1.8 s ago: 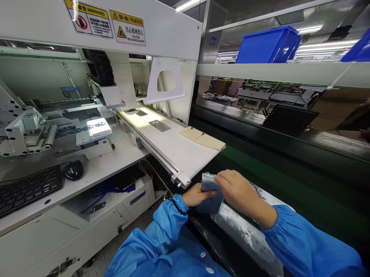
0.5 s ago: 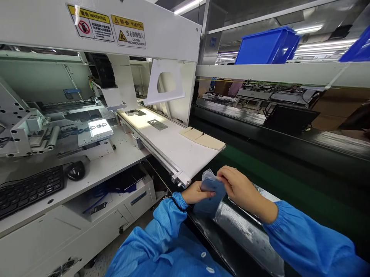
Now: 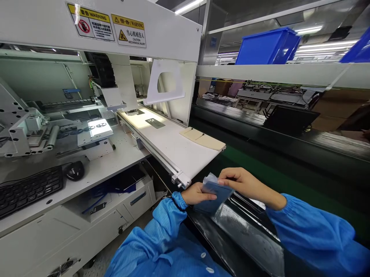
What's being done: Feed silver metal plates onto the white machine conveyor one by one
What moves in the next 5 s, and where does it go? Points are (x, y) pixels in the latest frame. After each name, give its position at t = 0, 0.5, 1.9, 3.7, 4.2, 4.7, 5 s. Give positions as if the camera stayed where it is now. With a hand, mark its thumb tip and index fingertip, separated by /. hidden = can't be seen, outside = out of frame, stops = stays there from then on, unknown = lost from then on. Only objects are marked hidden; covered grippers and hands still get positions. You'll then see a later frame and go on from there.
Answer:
stack of silver metal plates: (213, 197) (211, 195) (211, 194) (212, 195) (209, 198) (209, 199) (223, 216)
clear plastic bag: (214, 190) (212, 188) (219, 180) hidden hidden hidden hidden
left hand: (218, 199)/(217, 197) (219, 197)/(218, 193) (213, 203)/(217, 190) (214, 199)/(218, 196) (219, 209)/(218, 198) (220, 212)/(220, 205) (228, 224)/(233, 219)
right hand: (216, 181)/(221, 187) (219, 182)/(215, 188) (220, 173)/(220, 179) unknown

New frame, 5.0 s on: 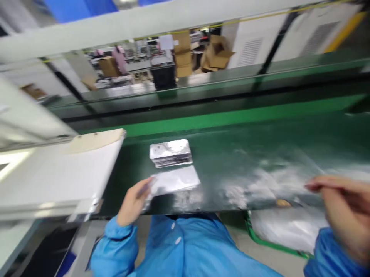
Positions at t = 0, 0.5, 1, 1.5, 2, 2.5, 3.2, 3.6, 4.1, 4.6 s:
stack of silver metal plates: (146, 189) (157, 160) (132, 173) (131, 182) (139, 189) (132, 186) (130, 184) (135, 181) (136, 191) (138, 181)
silver metal plate: hidden hidden (131, 167) (110, 160) (34, 178) (10, 174) (2, 172) outside stops
left hand: (151, 192)/(154, 183) (137, 192)/(128, 188) (124, 171)/(133, 159) (124, 175)/(137, 170) (136, 187)/(145, 179) (133, 189)/(142, 178) (130, 190)/(142, 177) (137, 189)/(144, 180) (129, 188)/(142, 178) (132, 178)/(139, 172)
right hand: (303, 181)/(302, 178) (165, 159)/(162, 154) (153, 156)/(153, 159) (142, 157)/(151, 157) (78, 164)/(78, 158) (50, 190)/(63, 170) (48, 188)/(61, 168) (56, 183)/(64, 164) (141, 169)/(144, 165) (143, 179)/(153, 176)

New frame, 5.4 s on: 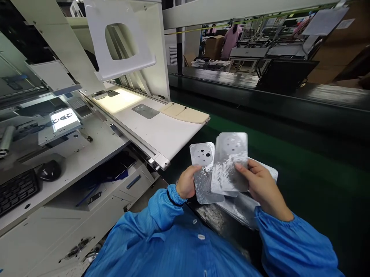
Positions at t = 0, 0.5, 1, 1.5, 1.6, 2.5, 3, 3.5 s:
stack of silver metal plates: (220, 168) (226, 166) (225, 169) (220, 170) (217, 167) (215, 164) (251, 164) (250, 168)
left hand: (203, 164)/(208, 164) (207, 163)/(212, 163) (206, 161)/(212, 161) (221, 179)/(220, 171) (217, 180)/(217, 171) (218, 174)/(225, 159) (231, 178)/(231, 156) (228, 177)/(240, 161)
right hand: (235, 163)/(234, 162) (243, 161)/(244, 157) (241, 161)/(244, 156) (225, 167)/(226, 159) (218, 170)/(218, 162) (227, 183)/(228, 168) (257, 185)/(262, 175) (264, 185)/(262, 175)

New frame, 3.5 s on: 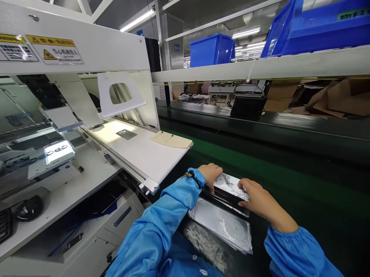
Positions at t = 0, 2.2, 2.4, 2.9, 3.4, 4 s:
left hand: (213, 197)/(221, 180) (191, 207)/(192, 204) (187, 206)/(190, 199) stops
right hand: (244, 202)/(240, 192) (139, 159)/(150, 149) (139, 159)/(149, 148) stops

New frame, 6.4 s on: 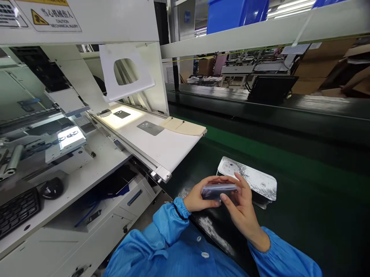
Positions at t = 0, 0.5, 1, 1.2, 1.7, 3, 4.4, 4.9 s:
silver metal plate: hidden hidden hidden hidden hidden (241, 173) (158, 134) (158, 131)
plastic-wrapped pack of metal plates: (219, 192) (218, 195) (209, 192) (209, 191) (205, 195) (206, 185) hidden hidden
left hand: (223, 206)/(220, 176) (219, 205)/(225, 184) (209, 206)/(220, 199) (205, 196)/(223, 196) (208, 208)/(216, 193) (206, 196)/(212, 186) unknown
right hand: (223, 192)/(230, 173) (229, 185)/(222, 188) (223, 172)/(217, 175) (222, 164)/(218, 169) (221, 183)/(210, 184) (247, 174)/(244, 167) (157, 152)/(163, 145) (153, 147)/(162, 138)

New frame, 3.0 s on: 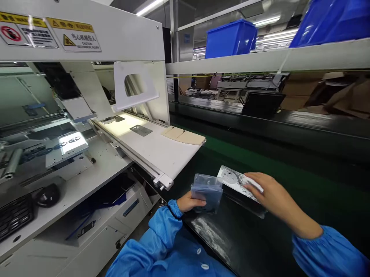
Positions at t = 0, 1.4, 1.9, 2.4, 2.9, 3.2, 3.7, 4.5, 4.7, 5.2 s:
silver metal plate: (240, 181) (160, 142) (160, 139) (150, 137) stops
plastic-wrapped pack of metal plates: (207, 194) hidden hidden hidden (210, 206) (208, 199) (211, 200) (211, 197) stops
right hand: (245, 183)/(242, 176) (160, 160)/(165, 153) (156, 155)/(164, 146) (171, 149)/(171, 151) (214, 195)/(208, 186) (218, 189)/(212, 193) (226, 190)/(215, 191) (242, 191)/(239, 188) (214, 189)/(211, 189) (230, 182)/(219, 186)

